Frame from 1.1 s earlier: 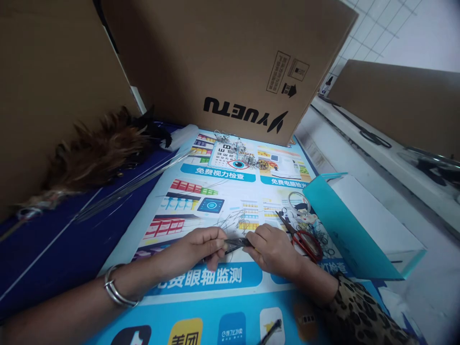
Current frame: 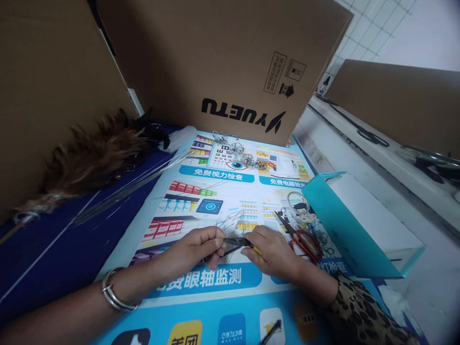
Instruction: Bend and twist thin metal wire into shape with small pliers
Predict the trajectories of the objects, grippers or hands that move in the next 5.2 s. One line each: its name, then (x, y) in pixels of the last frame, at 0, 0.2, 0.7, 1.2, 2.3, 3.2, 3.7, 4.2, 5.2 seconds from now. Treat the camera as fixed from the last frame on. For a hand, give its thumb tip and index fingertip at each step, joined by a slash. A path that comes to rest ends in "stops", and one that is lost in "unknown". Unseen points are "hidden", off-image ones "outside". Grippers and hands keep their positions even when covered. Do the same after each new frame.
small yellow-handled pliers: (245, 242) (244, 242) (245, 240) (254, 230) (251, 235) (251, 235) (250, 236) (239, 239) (234, 242)
thin bent metal wire: (223, 244) (223, 245) (223, 241) (225, 228) (222, 230) (227, 232) (225, 233) (218, 229) (215, 239)
left hand: (226, 239)/(224, 253) (226, 240)/(224, 252) (226, 236)/(223, 251) (222, 225)/(222, 238) (219, 221)/(220, 234) (223, 229)/(225, 239) (224, 229)/(221, 242) (214, 219)/(217, 226) (217, 223)/(218, 230)
right hand: (244, 252)/(244, 240) (244, 251)/(246, 239) (244, 248)/(245, 239) (251, 238)/(249, 228) (248, 243)/(248, 233) (248, 242)/(249, 234) (247, 244)/(246, 235) (225, 257)/(236, 235) (221, 255)/(229, 237)

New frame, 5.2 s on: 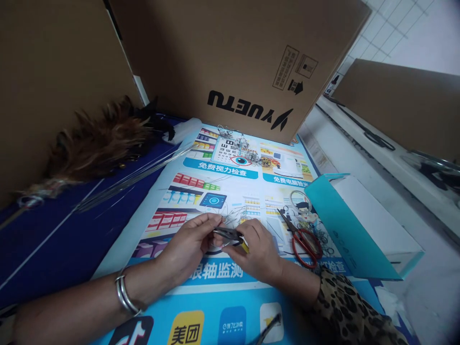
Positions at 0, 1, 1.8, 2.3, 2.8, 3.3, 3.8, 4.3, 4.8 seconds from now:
small yellow-handled pliers: (239, 238) (253, 222) (252, 231) (252, 231) (251, 231) (251, 231) (250, 228) stops
thin bent metal wire: (221, 233) (232, 230) (230, 225) (230, 225) (228, 225) (227, 223) (227, 223) (231, 237) (232, 238)
left hand: (223, 218)/(224, 225) (228, 225)/(226, 238) (225, 221)/(224, 236) (226, 223)/(226, 236) (225, 220)/(227, 232) (222, 219)/(221, 223) (223, 218)/(223, 223) (229, 226)/(229, 237) (230, 228)/(230, 242)
right hand: (226, 249)/(234, 232) (241, 236)/(248, 222) (251, 239)/(250, 234) (251, 239)/(251, 233) (250, 237)/(251, 235) (249, 237)/(251, 237) (247, 234)/(250, 233) (240, 238)/(246, 235) (247, 233)/(252, 237)

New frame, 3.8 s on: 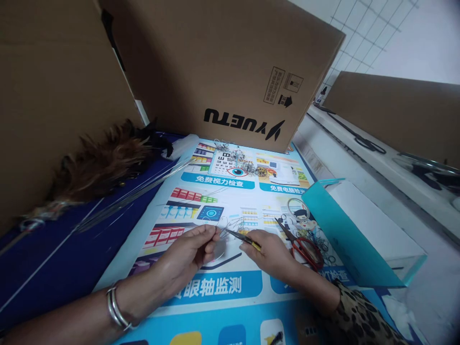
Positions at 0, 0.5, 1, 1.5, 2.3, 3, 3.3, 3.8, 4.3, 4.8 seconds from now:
thin bent metal wire: (222, 236) (227, 250) (227, 250) (224, 242) (222, 237) (223, 235) (223, 233) (226, 234) (226, 238) (221, 239)
left hand: (218, 230)/(219, 236) (224, 239)/(224, 249) (225, 241)/(225, 255) (224, 236)/(222, 253) (219, 231)/(220, 240) (220, 231)/(223, 240) (219, 230)/(223, 235) (224, 232)/(224, 235) (227, 237)/(225, 242) (227, 241)/(218, 244)
right hand: (243, 246)/(247, 244) (235, 250)/(243, 246) (242, 244)/(248, 248) (248, 246)/(255, 250) (243, 245)/(250, 251) stops

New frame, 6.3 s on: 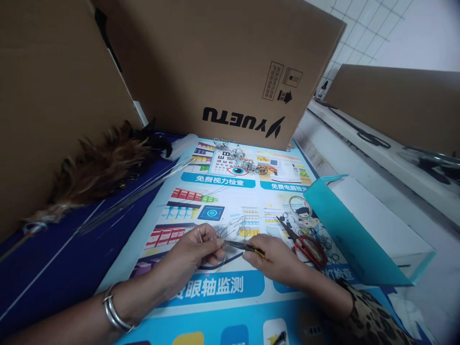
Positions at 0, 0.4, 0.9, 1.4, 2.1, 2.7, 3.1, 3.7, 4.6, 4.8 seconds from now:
left hand: (225, 238)/(216, 244) (226, 237)/(216, 243) (226, 239)/(217, 246) (226, 239)/(217, 247) (226, 239)/(217, 246) (226, 240)/(217, 247) (226, 240)/(217, 247) (226, 241)/(223, 245) (227, 239)/(224, 253) (224, 238)/(223, 250)

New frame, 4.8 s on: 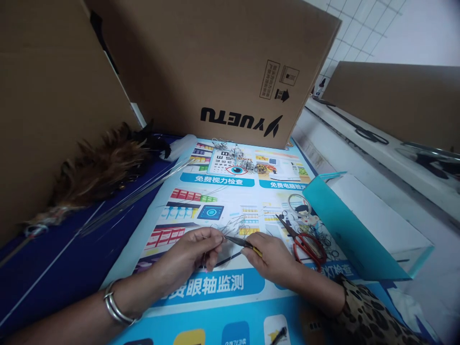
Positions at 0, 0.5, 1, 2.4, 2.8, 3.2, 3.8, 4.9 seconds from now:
left hand: (223, 236)/(222, 248) (224, 238)/(218, 246) (225, 239)/(219, 249) (222, 234)/(223, 244) (225, 238)/(227, 247) (223, 236)/(227, 241) (223, 237)/(219, 240) (222, 239)/(217, 240)
right hand: (245, 250)/(249, 250) (245, 250)/(248, 249) (243, 250)/(248, 248) (246, 247)/(249, 241) (242, 247)/(247, 241) (243, 246)/(245, 239) (243, 245)/(245, 241) (242, 251)/(247, 249)

